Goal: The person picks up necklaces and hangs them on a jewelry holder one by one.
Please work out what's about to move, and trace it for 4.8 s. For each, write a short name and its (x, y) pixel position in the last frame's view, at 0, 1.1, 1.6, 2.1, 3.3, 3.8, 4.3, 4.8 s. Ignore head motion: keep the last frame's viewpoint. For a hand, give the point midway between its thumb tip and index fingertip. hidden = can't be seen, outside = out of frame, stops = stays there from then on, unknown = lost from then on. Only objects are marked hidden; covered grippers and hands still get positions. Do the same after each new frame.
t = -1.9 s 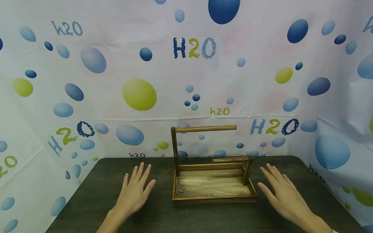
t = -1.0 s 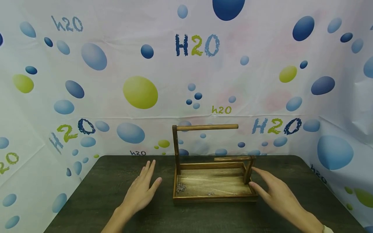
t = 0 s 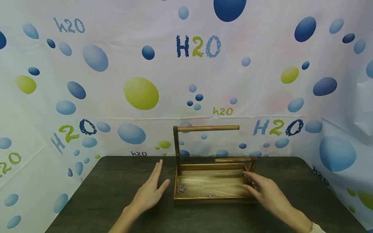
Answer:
thin chain necklace with white beads: (235, 195) (235, 195) (235, 195) (235, 195) (231, 193) (230, 193) (229, 193) (225, 189)
left hand: (166, 170) (174, 174) (176, 175) (178, 180) stops
right hand: (243, 180) (232, 189) (230, 193) (230, 196) (233, 196) (233, 195) (232, 194) (229, 189)

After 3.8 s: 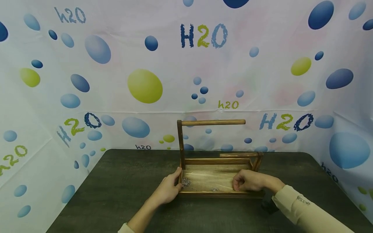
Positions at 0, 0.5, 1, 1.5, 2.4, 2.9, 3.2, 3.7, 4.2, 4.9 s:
thin chain necklace with white beads: (234, 190) (233, 190) (229, 185) (224, 182) (215, 176) (213, 168) (210, 159) (206, 151) (204, 143) (201, 141)
right hand: (237, 191) (236, 190) (234, 185) (227, 182) (217, 166) (213, 153) (211, 144) (206, 136) (202, 129) (200, 123)

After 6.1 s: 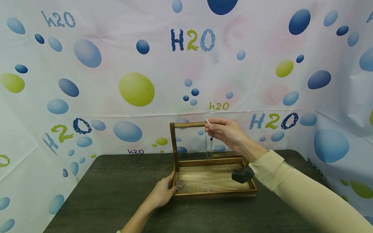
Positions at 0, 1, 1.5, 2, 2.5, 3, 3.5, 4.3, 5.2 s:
thin chain necklace with white beads: (209, 140) (229, 140) (237, 140) (238, 137) (234, 136) (223, 135) (214, 135) (197, 137) (184, 142)
right hand: (208, 123) (231, 124) (238, 123) (239, 121) (233, 119) (226, 116) (214, 117) (197, 120) (183, 125)

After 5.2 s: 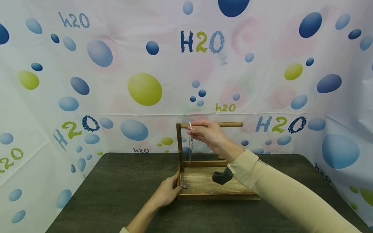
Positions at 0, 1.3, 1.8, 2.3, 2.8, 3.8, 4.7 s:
right hand: (190, 126) (186, 132) (186, 133) (187, 133) (190, 134) (179, 174) (181, 182)

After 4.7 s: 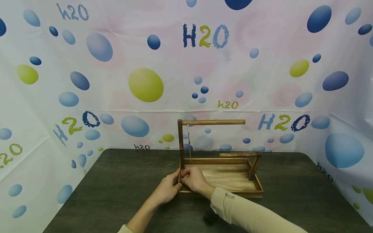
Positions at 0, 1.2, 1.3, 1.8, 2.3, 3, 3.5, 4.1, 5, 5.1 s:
thick silver chain necklace: hidden hidden hidden (184, 184) (183, 185) hidden hidden (188, 181) (187, 177) (187, 177)
right hand: (182, 179) (182, 181) (182, 182) (184, 182) (183, 182) (183, 182) (182, 178) (181, 167) (180, 161) (180, 160)

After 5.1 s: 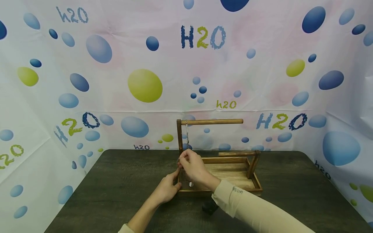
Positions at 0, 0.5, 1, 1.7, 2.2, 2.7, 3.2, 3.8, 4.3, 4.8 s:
thick silver chain necklace: (186, 176) (185, 172) (184, 169) (181, 161) (181, 156) (181, 149) (186, 145) (195, 144) (202, 143) (210, 143)
right hand: (179, 159) (180, 155) (180, 149) (179, 140) (179, 134) (180, 127) (186, 125) (196, 122) (205, 122) (213, 122)

